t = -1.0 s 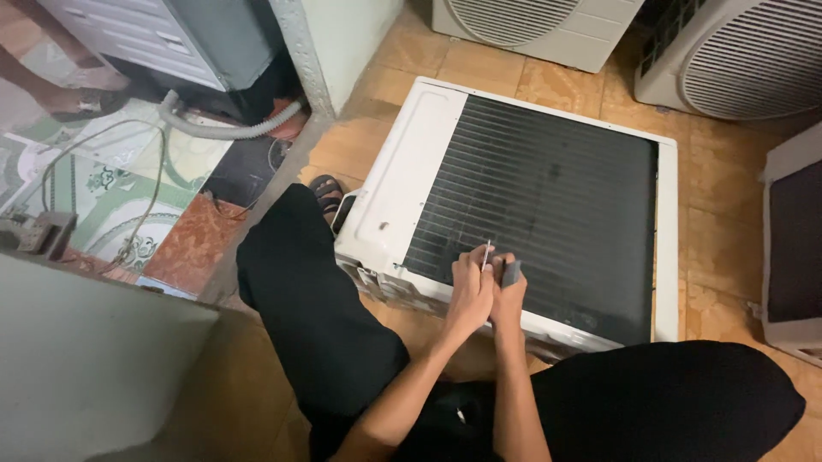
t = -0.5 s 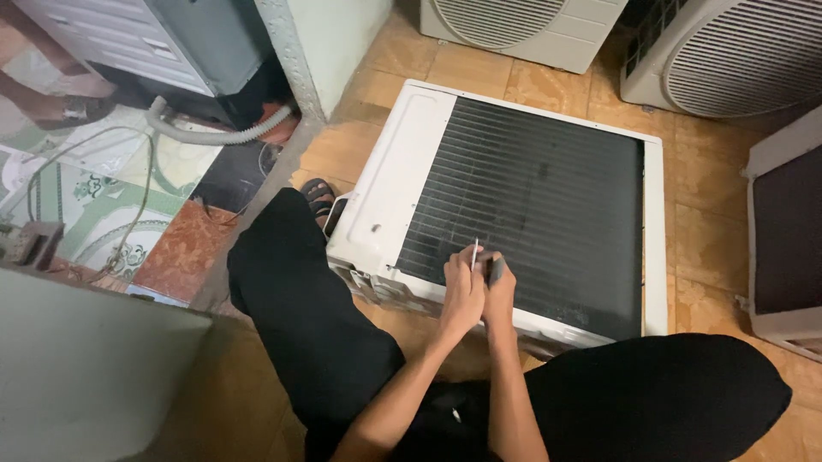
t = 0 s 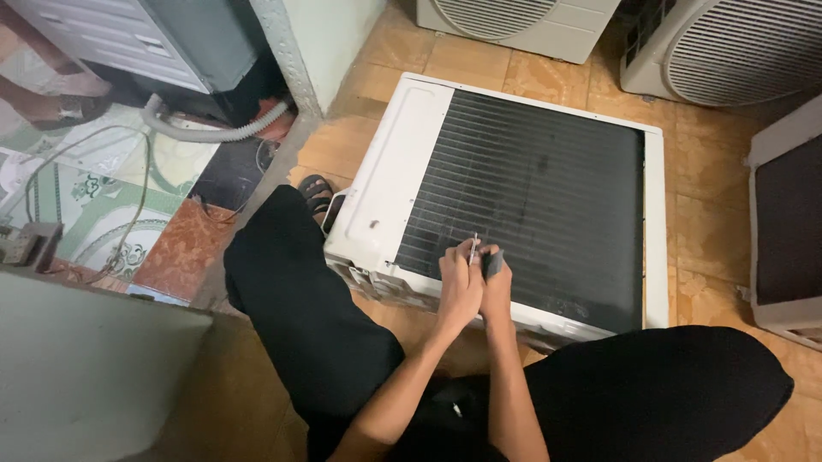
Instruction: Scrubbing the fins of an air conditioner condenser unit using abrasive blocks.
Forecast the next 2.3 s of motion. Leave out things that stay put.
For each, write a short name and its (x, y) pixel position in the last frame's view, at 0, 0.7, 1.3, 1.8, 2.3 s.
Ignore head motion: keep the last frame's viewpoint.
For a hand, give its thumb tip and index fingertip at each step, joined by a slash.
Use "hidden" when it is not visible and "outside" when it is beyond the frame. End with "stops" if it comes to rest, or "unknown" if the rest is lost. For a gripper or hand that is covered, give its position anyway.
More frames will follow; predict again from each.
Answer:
thin white-edged abrasive block: (473, 249) (464, 249) (464, 247) (457, 246) (449, 245)
dark grey abrasive block: (493, 263) (489, 264) (486, 261) (481, 261) (476, 262)
left hand: (478, 260)/(480, 243) (471, 259)/(473, 246) (469, 258)/(473, 243) (463, 256)/(464, 239) (454, 255)/(459, 239)

